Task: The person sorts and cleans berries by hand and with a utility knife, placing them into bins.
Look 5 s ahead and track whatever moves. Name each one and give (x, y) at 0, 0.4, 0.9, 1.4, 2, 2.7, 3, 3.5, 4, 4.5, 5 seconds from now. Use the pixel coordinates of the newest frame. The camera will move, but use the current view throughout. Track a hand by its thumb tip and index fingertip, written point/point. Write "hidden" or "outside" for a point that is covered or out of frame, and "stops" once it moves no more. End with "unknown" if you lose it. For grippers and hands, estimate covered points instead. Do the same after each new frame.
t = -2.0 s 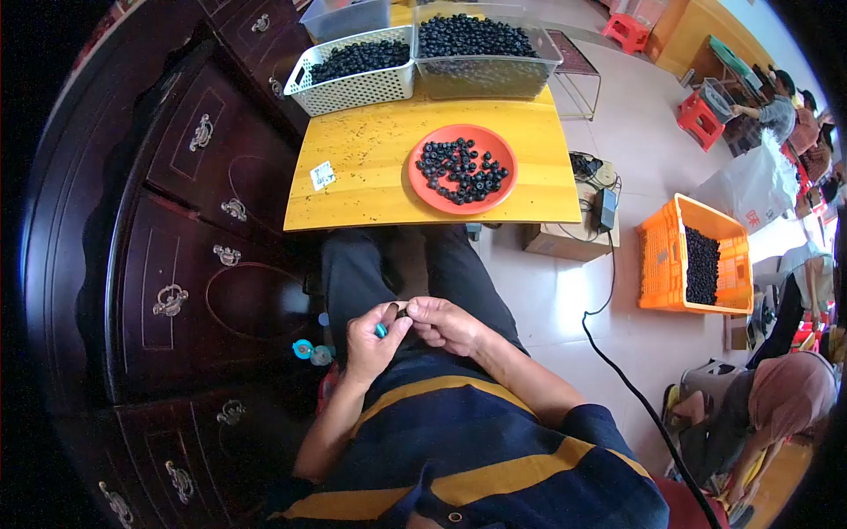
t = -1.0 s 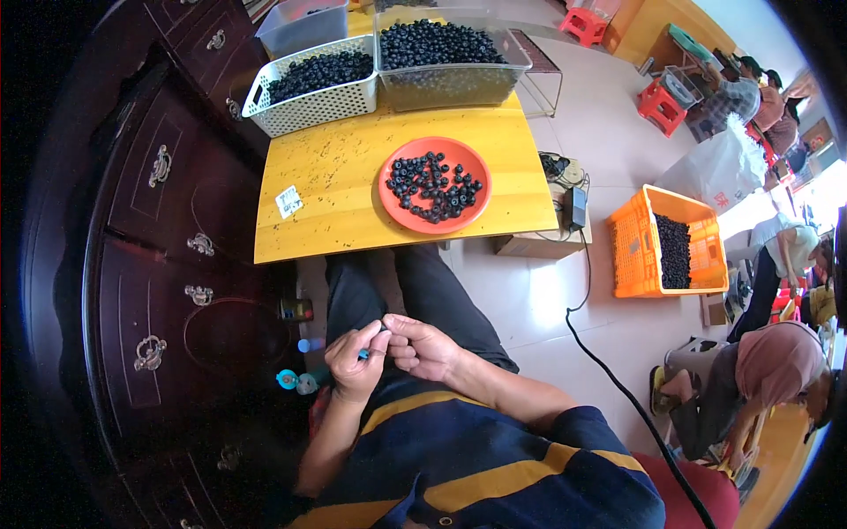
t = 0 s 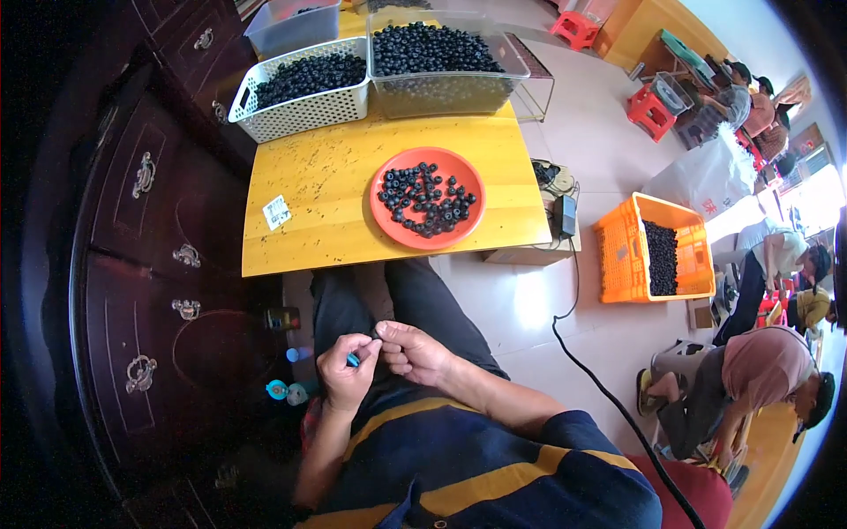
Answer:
utility knife with a blue handle: (356, 357) (357, 326) (377, 340) (387, 340) (380, 338) (380, 335) (368, 331) (373, 324) (306, 236) (298, 201) (331, 244)
small black berry: (376, 336) (388, 325) (394, 337) hidden hidden hidden (384, 331) (384, 329) hidden hidden hidden
left hand: (376, 343)/(364, 337) (365, 334)/(366, 334) (400, 344)/(374, 346) (397, 345)/(376, 345) (395, 344)/(372, 345) (395, 341)/(374, 344) (388, 338)/(371, 333) (387, 331)/(370, 333) (331, 246)/(318, 249) (332, 199)/(313, 208) (357, 257)/(353, 249)
right hand: (382, 323)/(389, 336) (396, 315)/(395, 326) (403, 329)/(390, 325) (398, 332)/(396, 336) (396, 329)/(396, 334) (392, 328)/(390, 336) (392, 319)/(385, 331) (390, 322)/(390, 328) (391, 320)/(386, 331) (399, 315)/(388, 325) (405, 309)/(384, 318)

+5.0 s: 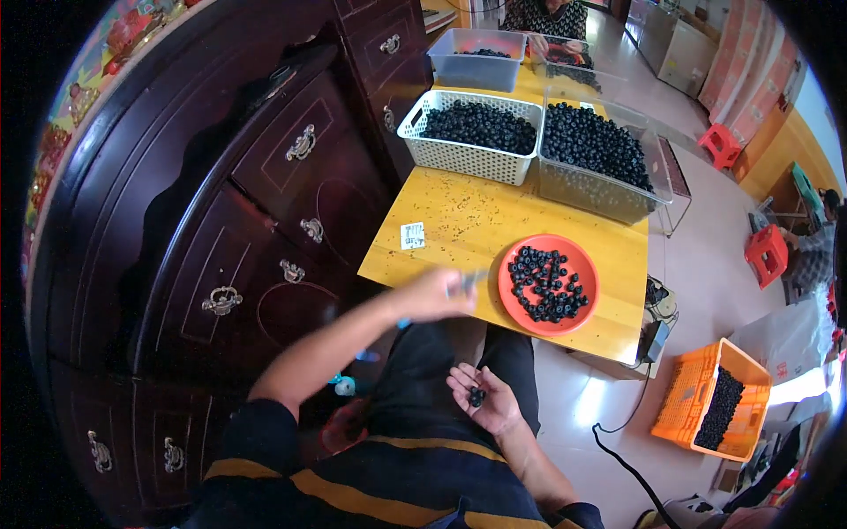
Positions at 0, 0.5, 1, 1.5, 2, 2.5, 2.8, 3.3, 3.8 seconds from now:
utility knife with a blue handle: (453, 287) (462, 395) (460, 396) (443, 377) (436, 384) (434, 387) (436, 386) (435, 390) (443, 393)
small black berry: (474, 393) hidden hidden hidden hidden (461, 380) (461, 380) (460, 379) hidden
left hand: (471, 309)/(469, 300) (462, 404)/(466, 390) (462, 404)/(461, 392) (458, 382)/(451, 377) (458, 385)/(451, 388) (461, 384)/(462, 380) (464, 386)/(465, 377) (459, 384)/(459, 371) (464, 386)/(474, 365)
right hand: (485, 368)/(464, 367) (474, 375)/(452, 373) (471, 373)/(445, 374) (468, 377)/(457, 377) (471, 374)/(449, 375) (469, 378)/(466, 389) (471, 376)/(465, 388) (470, 369)/(461, 381) (473, 366)/(466, 378)

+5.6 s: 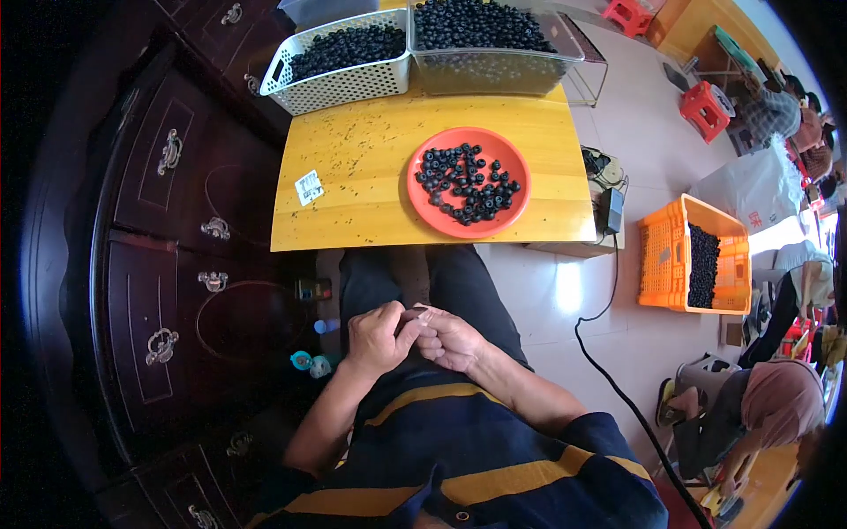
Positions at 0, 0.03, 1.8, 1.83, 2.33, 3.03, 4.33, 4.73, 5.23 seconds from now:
utility knife with a blue handle: (406, 316) (407, 316) (395, 301) (397, 307) (401, 342) (404, 342) (374, 313) (383, 310) (390, 314)
small black berry: hidden hidden (418, 316) (419, 316) (418, 323) hidden (434, 333) (439, 328) (439, 326)
small black berry: hidden hidden (436, 333) (436, 332) (436, 337) (434, 350) (453, 350) stops
small black berry: hidden hidden (430, 329) (430, 328) (429, 334) (426, 347) (447, 348) stops
left hand: (425, 320)/(401, 321) (425, 320)/(401, 320) (408, 307)/(397, 304) (411, 315)/(401, 310) (419, 352)/(412, 341) (416, 342)/(405, 329) (376, 317)/(375, 302) (387, 309)/(385, 300) (399, 314)/(396, 312)
right hand: (419, 309)/(411, 315) (419, 309)/(411, 315) (429, 294)/(413, 303) (429, 294)/(414, 302) (423, 301)/(407, 310) (417, 317)/(402, 327) (439, 319)/(433, 339) (443, 314)/(438, 334) (442, 313)/(438, 332)

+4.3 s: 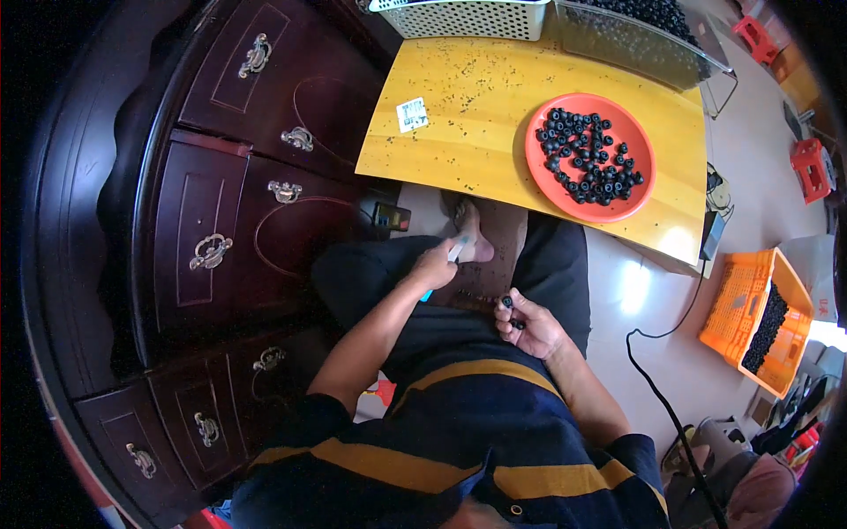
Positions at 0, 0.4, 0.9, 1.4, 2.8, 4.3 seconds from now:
utility knife with a blue handle: (449, 259) (458, 257) (464, 263) (491, 266) (511, 257) (521, 267)
small black berry: (507, 302) (514, 299) (514, 297) (512, 299) (543, 270) hidden
left hand: (450, 263)/(453, 248) (462, 258)/(462, 247) (472, 266)/(470, 263) (496, 273)/(495, 264) (538, 273)/(536, 275) (552, 276)/(532, 267)
right hand: (516, 289)/(503, 308) (522, 285)/(511, 305) (521, 284)/(511, 303) (521, 286)/(510, 306) (556, 266)/(537, 283) (556, 262)/(545, 280)

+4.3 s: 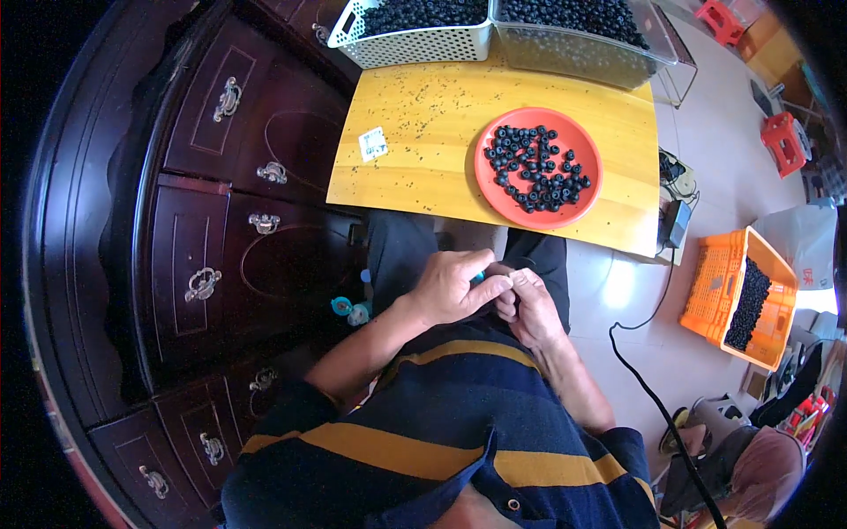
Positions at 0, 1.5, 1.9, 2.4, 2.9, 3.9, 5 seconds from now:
utility knife with a blue handle: (479, 276) (475, 272) (474, 247) (446, 140) (507, 293) (471, 266) (476, 256)
small black berry: hidden hidden hidden (514, 296) (511, 285) (505, 260) (504, 269)
small black berry: hidden hidden hidden (508, 290) (506, 280) (501, 257) (497, 263)
left hand: (508, 282)/(490, 276) (502, 286)/(486, 274) (480, 263)/(467, 246) (468, 159)/(460, 151) (510, 302)/(510, 281) (497, 262)/(497, 253) (496, 269)/(496, 260)
right hand: (512, 268)/(503, 286) (505, 267)/(501, 286) (505, 256)/(487, 276) (527, 248)/(493, 252) (526, 247)/(486, 250) (514, 262)/(498, 264) (518, 254)/(488, 255)

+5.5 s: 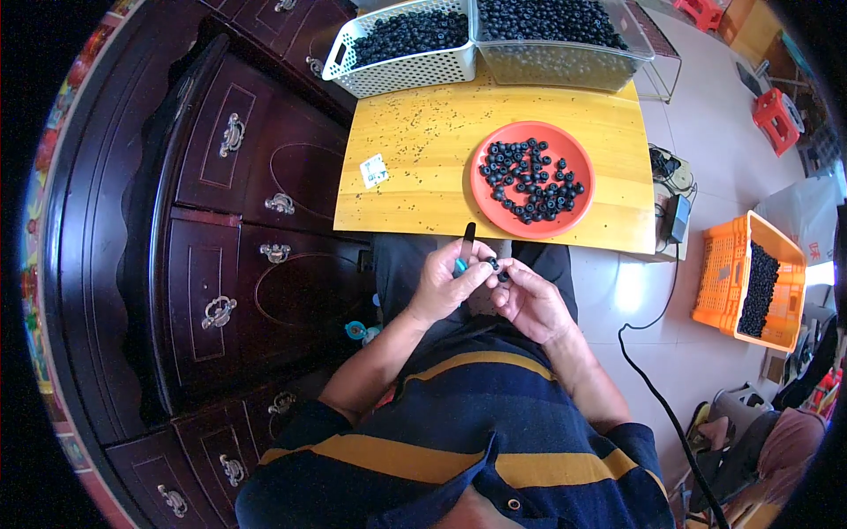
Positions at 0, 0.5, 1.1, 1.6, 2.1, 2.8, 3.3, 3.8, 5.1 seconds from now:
utility knife with a blue handle: (463, 255) (459, 256) (448, 258) (440, 258) (428, 240) (395, 242) (391, 238) (432, 286) (446, 326)
small black berry: (503, 276) (511, 275) (560, 207) (530, 143) outside hidden hidden hidden hidden
small black berry: (492, 263) (486, 262) (475, 263) (465, 260) (445, 250) (419, 237) (422, 226) (461, 275) (480, 294)
left hand: (487, 266)/(491, 263) (482, 266)/(485, 258) (472, 268)/(475, 259) (463, 266)/(463, 259) (450, 248)/(450, 242) (418, 243)/(415, 236) (420, 236)/(417, 226) (461, 281)/(460, 268) (480, 307)/(475, 298)
right hand: (517, 264)/(498, 268) (527, 266)/(507, 263) (572, 199)/(556, 200) (528, 154)/(532, 140) outside outside (443, 139)/(435, 131) (475, 268)/(471, 276) (500, 281)/(482, 288)

